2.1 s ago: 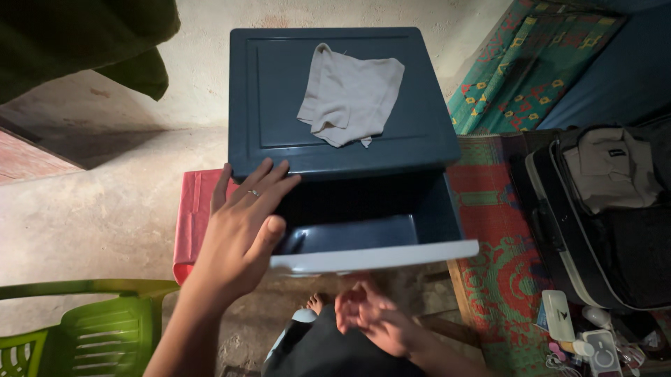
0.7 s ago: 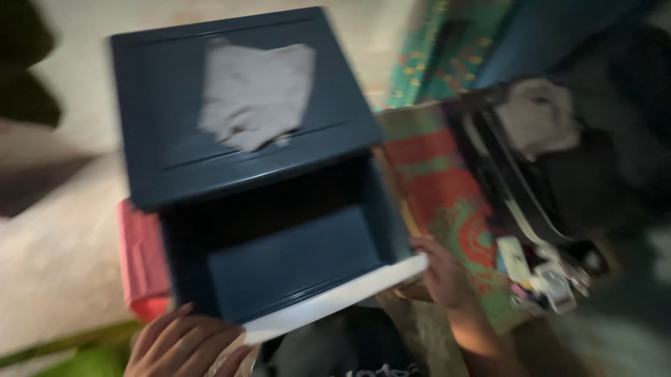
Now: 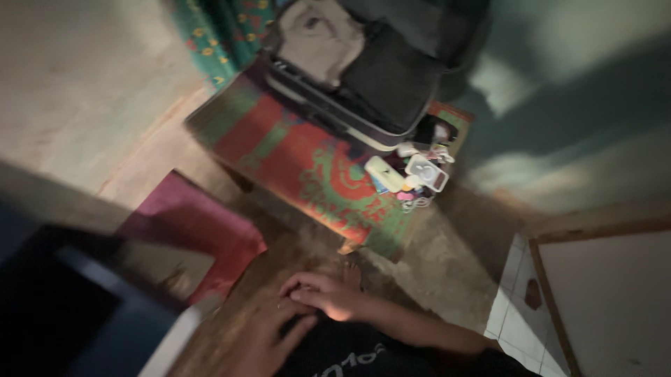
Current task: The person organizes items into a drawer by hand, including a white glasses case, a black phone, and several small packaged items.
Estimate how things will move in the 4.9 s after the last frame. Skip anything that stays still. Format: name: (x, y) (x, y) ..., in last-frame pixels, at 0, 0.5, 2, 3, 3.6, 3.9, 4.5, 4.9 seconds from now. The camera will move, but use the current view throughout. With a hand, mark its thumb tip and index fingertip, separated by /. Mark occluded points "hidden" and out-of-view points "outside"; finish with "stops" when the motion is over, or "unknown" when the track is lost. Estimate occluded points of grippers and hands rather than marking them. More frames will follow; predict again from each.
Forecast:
white glasses case: (385, 174) (385, 174) (356, 197) (339, 237) (183, 352) (122, 336) (167, 328) (160, 335)
left hand: (311, 329)/(309, 314) (378, 253)/(378, 249) (354, 210)/(333, 198) (319, 264)/(293, 249) outside outside outside outside
right hand: (295, 297)/(283, 294) (375, 237)/(374, 235) (370, 209)/(361, 176) (362, 207)/(340, 203) (219, 342)/(149, 303) (155, 340)/(115, 294) (196, 304)/(184, 287) (194, 315)/(174, 328)

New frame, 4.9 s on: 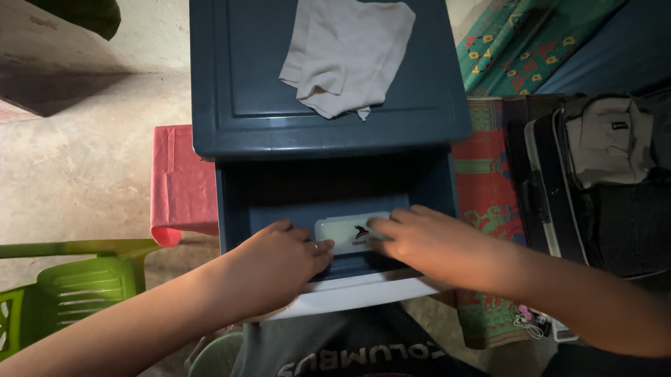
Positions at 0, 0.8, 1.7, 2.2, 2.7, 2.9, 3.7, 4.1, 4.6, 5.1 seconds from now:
white glasses case: (353, 232) (363, 210) hidden hidden hidden hidden hidden hidden hidden hidden
left hand: (310, 293)/(326, 255) (315, 293)/(327, 232) (330, 238)/(315, 204) (331, 228)/(334, 165) (339, 239)/(331, 194) (364, 312)/(379, 254) (460, 363)/(481, 347) (509, 350)/(523, 328) (494, 333)/(490, 324) (492, 323)/(488, 317)
right hand: (409, 255)/(378, 245) (418, 246)/(386, 218) (405, 204)/(409, 207) (410, 201)/(415, 205) (391, 216)/(393, 184) (422, 275)/(405, 237) outside (529, 330)/(518, 315) (499, 328)/(499, 323) (519, 337)/(516, 334)

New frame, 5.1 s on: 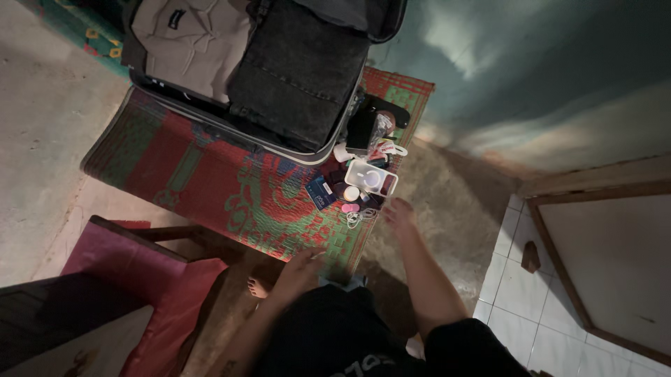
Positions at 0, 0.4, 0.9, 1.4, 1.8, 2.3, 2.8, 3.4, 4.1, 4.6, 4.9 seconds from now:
clear phone case with white ring: (371, 178) (372, 179) (373, 179) (325, 214) (317, 230) stops
flat black phone: (361, 129) (361, 129) (361, 129) (361, 129) (361, 129) (361, 129) (361, 125) (319, 205) (226, 282) outside outside
left hand: (319, 263)/(324, 252) (318, 261)/(322, 251) (322, 259)/(326, 251) (314, 263)/(317, 258) (313, 272)/(315, 268) (307, 277)/(309, 271) (308, 273)/(311, 269) (298, 239)/(288, 223) (239, 274)/(239, 261) outside/(136, 355) outside
right hand: (393, 197)/(394, 194) (389, 191)/(391, 192) (395, 191)/(393, 190) (356, 227)/(354, 225) (337, 235)/(337, 235) (378, 163)/(378, 168) (366, 137)/(370, 146) (365, 205)/(364, 195) (282, 241)/(279, 231) (224, 295)/(206, 249) outside

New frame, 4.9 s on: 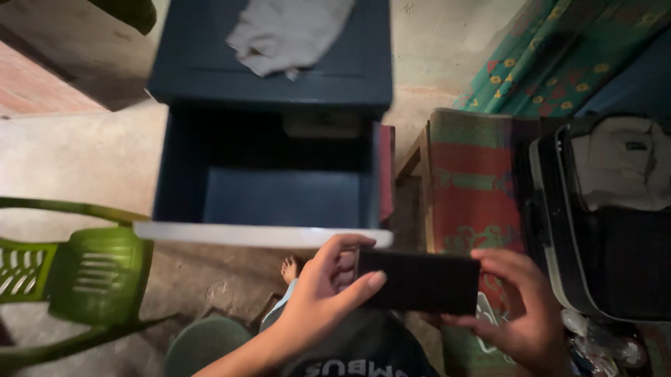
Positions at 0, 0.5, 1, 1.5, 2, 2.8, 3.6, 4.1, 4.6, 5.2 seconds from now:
flat black phone: (417, 282) (238, 170) (285, 143) hidden hidden hidden hidden hidden hidden hidden
left hand: (377, 279)/(374, 244) (240, 164)/(257, 178) (279, 143)/(291, 156) (280, 135)/(288, 138) (280, 179)/(286, 181) (278, 194)/(284, 163) (302, 334)/(308, 320) (370, 366)/(385, 330) (452, 347)/(453, 338) (438, 331)/(434, 329)
right hand: (465, 323)/(495, 257) (315, 215)/(298, 168) (328, 165)/(308, 139) (326, 157)/(323, 153) (330, 161)/(332, 160) (314, 183)/(328, 157) (315, 332)/(319, 315) (410, 348)/(418, 339) (466, 338)/(463, 334) (543, 374)/(540, 364)

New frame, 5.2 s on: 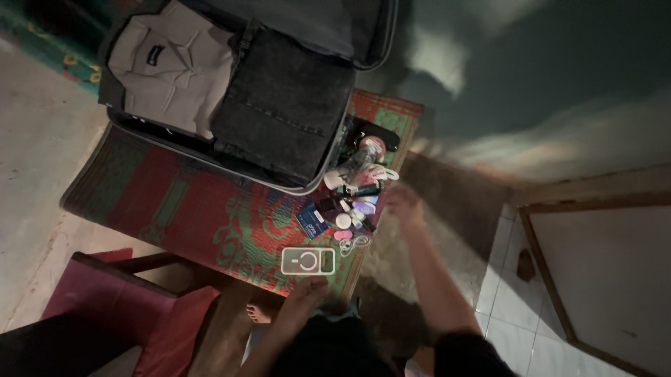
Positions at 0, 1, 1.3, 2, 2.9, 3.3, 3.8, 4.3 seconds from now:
black glasses case: (377, 135) (408, 131) (394, 158) (230, 291) (197, 357) (167, 367) outside outside
left hand: (322, 289)/(325, 282) (318, 278)/(322, 271) (321, 263)/(323, 254) (271, 267)/(272, 255) (221, 334)/(211, 317) (199, 351)/(182, 332) outside outside
right hand: (399, 194)/(393, 190) (421, 137)/(434, 141) (415, 161)/(423, 155) (281, 284)/(268, 246) (278, 323)/(266, 286) (260, 315)/(250, 278) (190, 354)/(172, 314) outside

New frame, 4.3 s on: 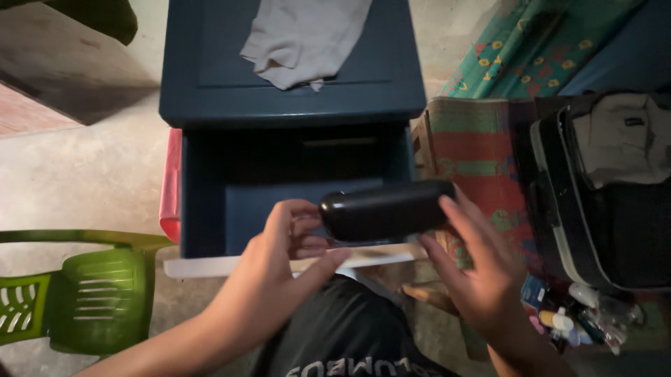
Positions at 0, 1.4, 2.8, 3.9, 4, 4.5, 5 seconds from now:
black glasses case: (388, 210) (330, 149) hidden hidden hidden hidden hidden
left hand: (343, 256)/(317, 214) (297, 176)/(301, 133) (325, 289)/(330, 233) (388, 372)/(406, 356) (396, 370)/(419, 357) (461, 307)/(454, 308) (463, 308)/(461, 303)
right hand: (429, 238)/(453, 199) (346, 195)/(366, 139) (336, 198)/(359, 146) (432, 373)/(416, 322) outside/(443, 329) (462, 303)/(453, 295) (474, 302)/(464, 298)

